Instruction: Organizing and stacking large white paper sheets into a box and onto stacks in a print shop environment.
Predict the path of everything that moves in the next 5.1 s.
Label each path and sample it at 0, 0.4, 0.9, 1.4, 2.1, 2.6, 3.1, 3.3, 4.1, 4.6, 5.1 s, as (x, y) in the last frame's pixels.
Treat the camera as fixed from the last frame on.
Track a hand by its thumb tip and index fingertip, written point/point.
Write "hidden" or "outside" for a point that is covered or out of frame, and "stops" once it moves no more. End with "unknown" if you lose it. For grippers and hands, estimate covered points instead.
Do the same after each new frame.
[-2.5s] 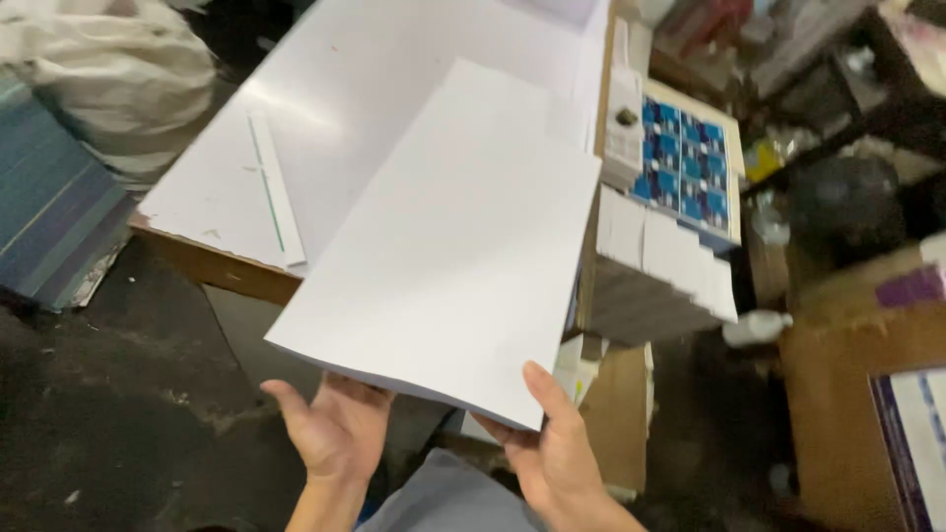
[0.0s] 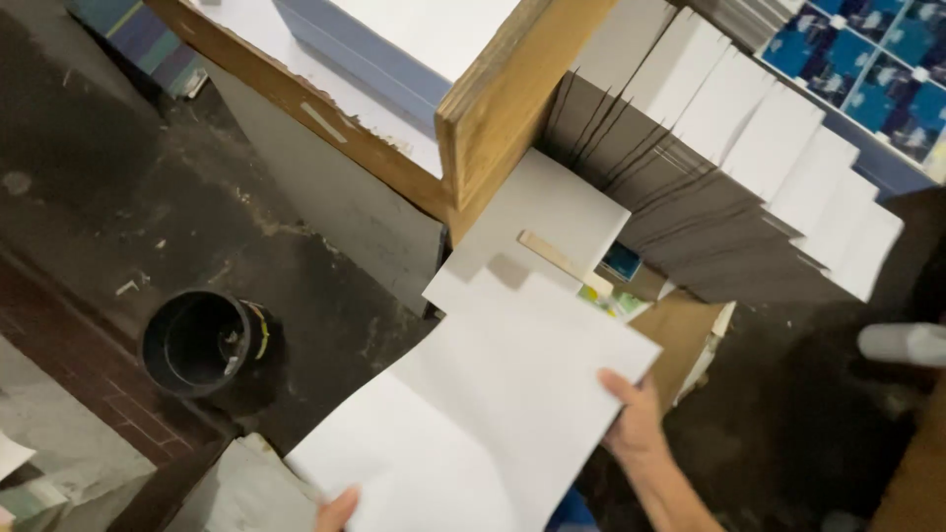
stack of white paper sheets: (480, 414) (565, 279) (559, 258) (557, 266) (562, 258) (537, 279) (538, 282) (577, 271) (572, 273) (537, 287) (556, 274)
right hand: (602, 367)/(608, 341) (664, 228)/(660, 218) (634, 207)/(624, 207) (633, 223)/(627, 224) (639, 222)/(638, 217) (670, 241)/(666, 245) (661, 199)/(664, 199) (640, 195)/(649, 193) (623, 215)/(633, 203) (663, 232)/(669, 234) (628, 252)/(638, 259)

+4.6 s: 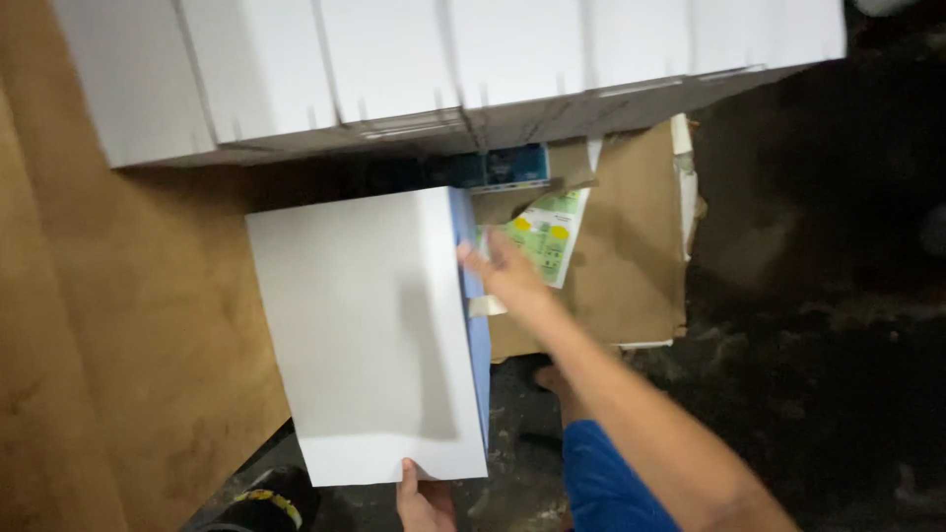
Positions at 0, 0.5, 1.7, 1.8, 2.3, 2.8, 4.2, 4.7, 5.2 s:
stack of white paper sheets: (370, 340) (368, 346) (362, 316) (364, 317) (346, 316) (332, 321) (305, 338) (258, 415) (258, 415)
flat wooden stick: (485, 306) hidden (480, 289) (481, 287) (523, 301) (335, 351) stops
left hand: (408, 449)/(417, 440) (401, 454)/(411, 438) (389, 438)/(393, 422) (391, 439)/(394, 424) (354, 448)/(350, 432) (359, 442)/(359, 430) (351, 449)/(353, 436) outside outside
right hand: (451, 239)/(478, 205) (430, 278)/(468, 244) (479, 295)/(482, 287) (488, 294)/(486, 290) (581, 321)/(583, 318) (390, 213)/(404, 177) (314, 220)/(342, 177) (442, 489)/(432, 452) (447, 528)/(449, 480)

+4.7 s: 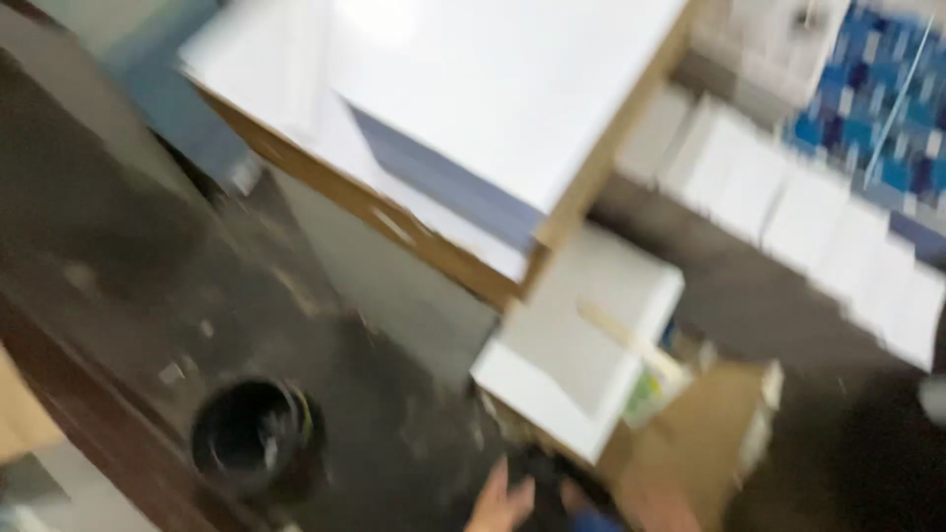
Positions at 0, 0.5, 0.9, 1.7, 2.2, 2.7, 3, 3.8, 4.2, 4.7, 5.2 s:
stack of white paper sheets: (510, 81) (510, 81) (510, 81) (510, 76) (517, 56) (526, 55) (531, 54) (518, 66) (510, 75) (523, 44) (540, 42)
left hand: (500, 469)/(471, 472) (313, 497)/(299, 467) (302, 218)/(271, 106) (383, 149)/(415, 74) (382, 138)/(399, 75) (378, 137)/(387, 73) (378, 136)/(388, 73) (378, 155)/(381, 77) (367, 146)/(379, 75) (376, 132)/(399, 64) (353, 144)/(374, 47)
right hand: (608, 444)/(614, 418) (569, 498)/(577, 470) (398, 408)/(416, 390) (340, 337)/(371, 325) (345, 291)/(376, 271) (373, 221)/(441, 208) (370, 216)/(443, 207) (358, 195)/(438, 178) (384, 204)/(442, 170) (376, 112)/(380, 103) (468, 117)/(456, 127)

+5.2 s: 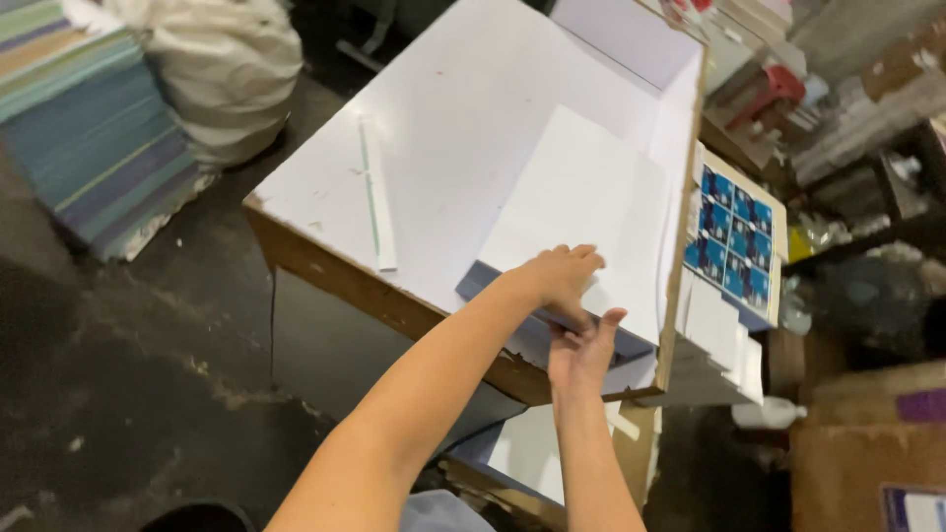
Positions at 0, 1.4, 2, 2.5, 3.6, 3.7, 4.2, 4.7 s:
stack of white paper sheets: (579, 222) (560, 183) (579, 190) (582, 201) (509, 273) (485, 292) (506, 274) (523, 259)
left hand: (573, 336)/(588, 270) (540, 247)/(535, 263) (544, 264)/(536, 270) (550, 271)/(529, 274) (432, 278)/(419, 283) (406, 289)/(384, 286) (400, 290)/(400, 307) (427, 302)/(405, 317)
right hand: (623, 319)/(580, 304) (635, 272)/(598, 264) (604, 272)/(592, 276) (602, 275)/(594, 278) (542, 345)/(529, 354) (541, 359)/(531, 371) (611, 197)/(610, 223) (641, 177)/(634, 224)

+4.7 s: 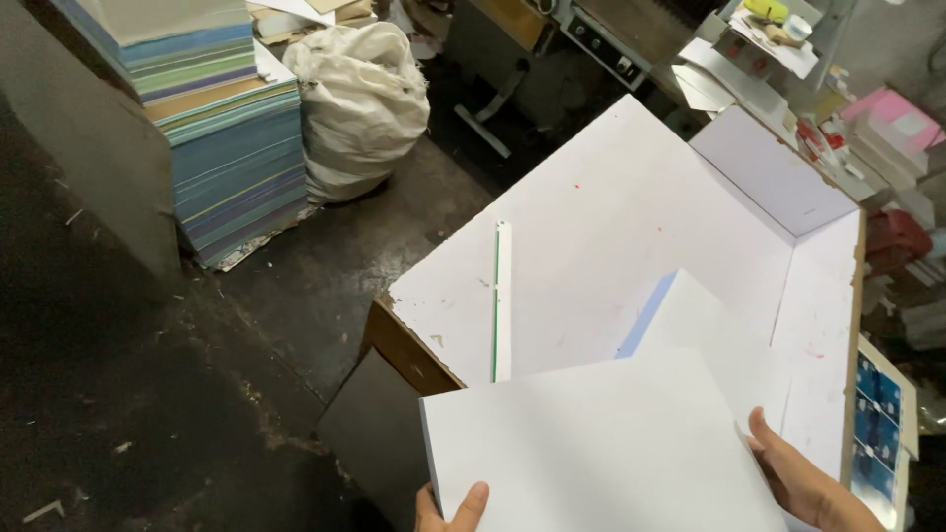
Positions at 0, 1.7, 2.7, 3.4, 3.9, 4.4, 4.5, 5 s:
stack of white paper sheets: (591, 458) outside outside outside outside outside outside outside
right hand: (753, 411)/(727, 450) outside outside outside outside outside outside outside

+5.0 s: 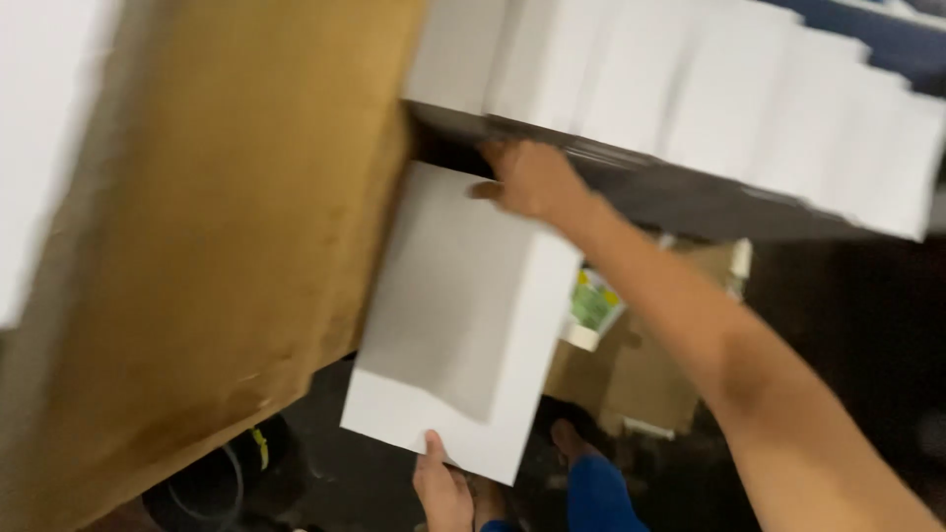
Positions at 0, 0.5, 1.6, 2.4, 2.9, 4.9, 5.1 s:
stack of white paper sheets: (461, 318) (513, 318) (496, 334) (491, 339) (463, 349) (302, 469) (302, 469)
stack of white paper sheets: (37, 126) (37, 126) (37, 126) (37, 126) (37, 126) (37, 126) (59, 144)
flat wooden stick: (582, 337) (582, 337) (582, 337) (685, 396) (521, 352) stops
left hand: (436, 439)/(445, 436) (448, 434)/(460, 428) (466, 446)/(464, 439) (460, 444)/(454, 430) (457, 449)/(455, 438) outside/(21, 232) outside/(51, 203)
right hand: (488, 220)/(511, 186) (601, 249)/(601, 259) (589, 254)/(595, 240) (728, 419)/(716, 425) (584, 323)/(601, 305) unknown

